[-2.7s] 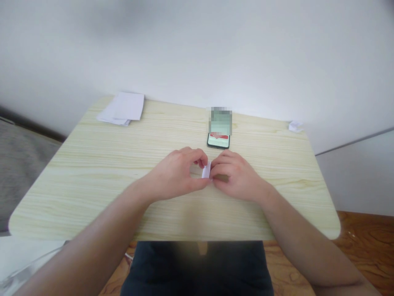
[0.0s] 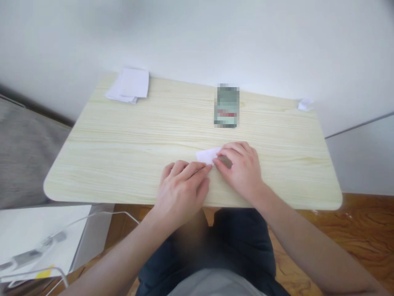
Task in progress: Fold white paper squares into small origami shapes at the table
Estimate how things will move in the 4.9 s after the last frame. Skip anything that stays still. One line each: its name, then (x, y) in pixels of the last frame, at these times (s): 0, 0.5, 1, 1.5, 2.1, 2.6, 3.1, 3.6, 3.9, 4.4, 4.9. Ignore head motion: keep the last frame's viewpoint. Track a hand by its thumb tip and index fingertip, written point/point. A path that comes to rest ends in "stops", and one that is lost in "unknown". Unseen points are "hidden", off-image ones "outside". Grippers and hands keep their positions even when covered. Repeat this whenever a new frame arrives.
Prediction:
small folded white paper: (208, 156) (210, 165) (211, 167) (211, 167) (213, 165) (213, 163) (213, 163) (213, 165) (211, 166) (212, 165) (214, 163)
left hand: (206, 180)/(214, 168) (205, 186)/(213, 177) (201, 177)/(212, 169) (198, 183)/(212, 169) (208, 173)/(211, 172) (208, 168)/(206, 167) (207, 168)/(207, 166) (201, 167)/(208, 167) (198, 166)/(208, 164) (205, 171)/(210, 161) (209, 167)/(212, 158)
right hand: (216, 159)/(218, 157) (218, 169)/(219, 162) (217, 171)/(218, 163) (215, 171)/(219, 164) (219, 169)/(219, 165) (216, 170)/(218, 167) (215, 171)/(218, 167) (216, 171)/(218, 166) (217, 174)/(218, 163) (215, 172)/(217, 155) (216, 170)/(218, 154)

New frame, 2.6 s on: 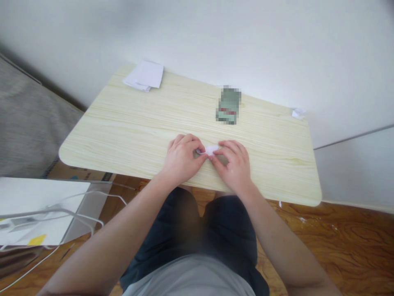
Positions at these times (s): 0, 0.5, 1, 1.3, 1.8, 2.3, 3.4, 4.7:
small folded white paper: (211, 150) (211, 150) (210, 153) (208, 153) (209, 152) (211, 151) (222, 116) (223, 120)
left hand: (206, 154)/(204, 153) (204, 154)/(204, 152) (200, 153)/(205, 154) (197, 152)/(205, 152) (203, 156)/(207, 149) (206, 154)/(209, 146) (222, 117)/(222, 111) (222, 119)/(221, 117)
right hand: (212, 157)/(214, 155) (212, 157)/(214, 154) (212, 158)/(214, 154) (213, 160)/(215, 151) (211, 159)/(214, 144) (212, 157)/(216, 144) (224, 119)/(228, 113) (226, 119)/(227, 119)

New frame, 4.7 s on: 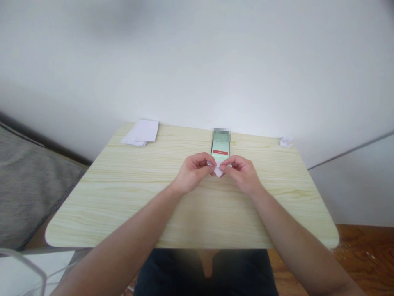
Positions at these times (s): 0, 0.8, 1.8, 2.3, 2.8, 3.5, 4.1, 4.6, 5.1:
small folded white paper: (218, 169) (220, 167) (218, 161) (218, 158) (219, 160) (218, 161) (220, 162) stops
left hand: (217, 168)/(216, 167) (219, 166)/(215, 169) (215, 162)/(215, 160) (219, 165)/(214, 162) (217, 161)/(208, 163) (219, 165)/(217, 163) (219, 164)/(215, 166) (221, 167)/(217, 168) (219, 167)/(216, 172)

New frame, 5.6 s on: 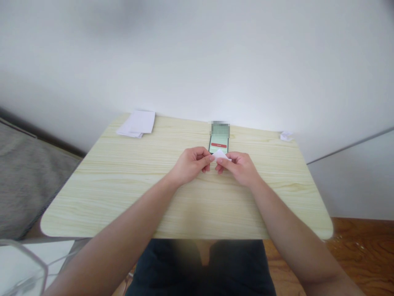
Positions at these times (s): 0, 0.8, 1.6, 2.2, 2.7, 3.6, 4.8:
small folded white paper: (220, 155) (218, 151) (217, 151) (216, 161) (216, 163) (218, 162) (223, 164)
left hand: (215, 157)/(211, 163) (212, 153)/(208, 161) (210, 154)/(206, 161) (215, 159)/(214, 156) (214, 159)/(214, 157) (215, 160)/(214, 157) (220, 160)/(221, 158)
right hand: (218, 160)/(218, 165) (223, 155)/(222, 163) (225, 154)/(224, 163) (219, 164)/(221, 153) (219, 167)/(220, 154) (221, 164)/(220, 152) (218, 161)/(218, 151)

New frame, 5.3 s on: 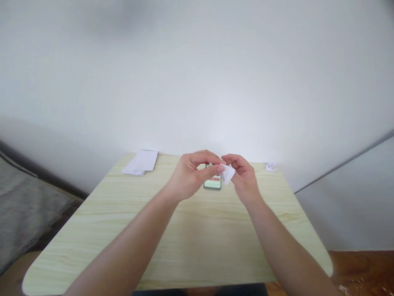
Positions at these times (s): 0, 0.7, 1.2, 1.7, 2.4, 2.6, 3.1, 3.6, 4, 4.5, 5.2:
small folded white paper: (227, 173) (217, 167) (221, 164) (223, 161) (219, 164) (219, 164) (223, 153) (223, 160) stops
left hand: (225, 167)/(226, 166) (218, 157)/(217, 162) (217, 158)/(219, 158) (216, 159)/(218, 158) (224, 158)/(224, 159) (222, 153)/(224, 155) (228, 163)/(221, 145) (224, 163)/(224, 148) (222, 161)/(220, 155) (220, 161)/(223, 160) (222, 160)/(224, 159)
right hand: (222, 169)/(224, 159) (220, 166)/(221, 165) (225, 162)/(225, 164) (226, 159)/(226, 159) (223, 164)/(223, 161) (224, 162)/(224, 160) (230, 155)/(231, 154) (228, 158)/(228, 160) (228, 155)/(228, 160) (226, 155)/(227, 158) (225, 159)/(226, 159)

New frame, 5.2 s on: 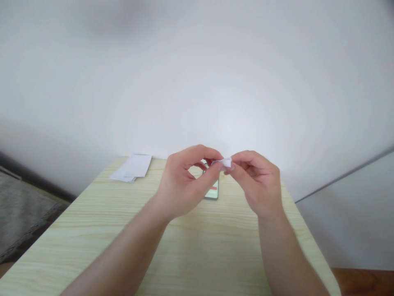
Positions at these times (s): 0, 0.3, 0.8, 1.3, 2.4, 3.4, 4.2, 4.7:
left hand: (224, 166)/(226, 164) (221, 166)/(225, 160) (218, 167)/(223, 165) (218, 166)/(222, 164) (217, 167)/(221, 159) (222, 170)/(221, 174) (218, 165)/(210, 175) (216, 165)/(210, 173)

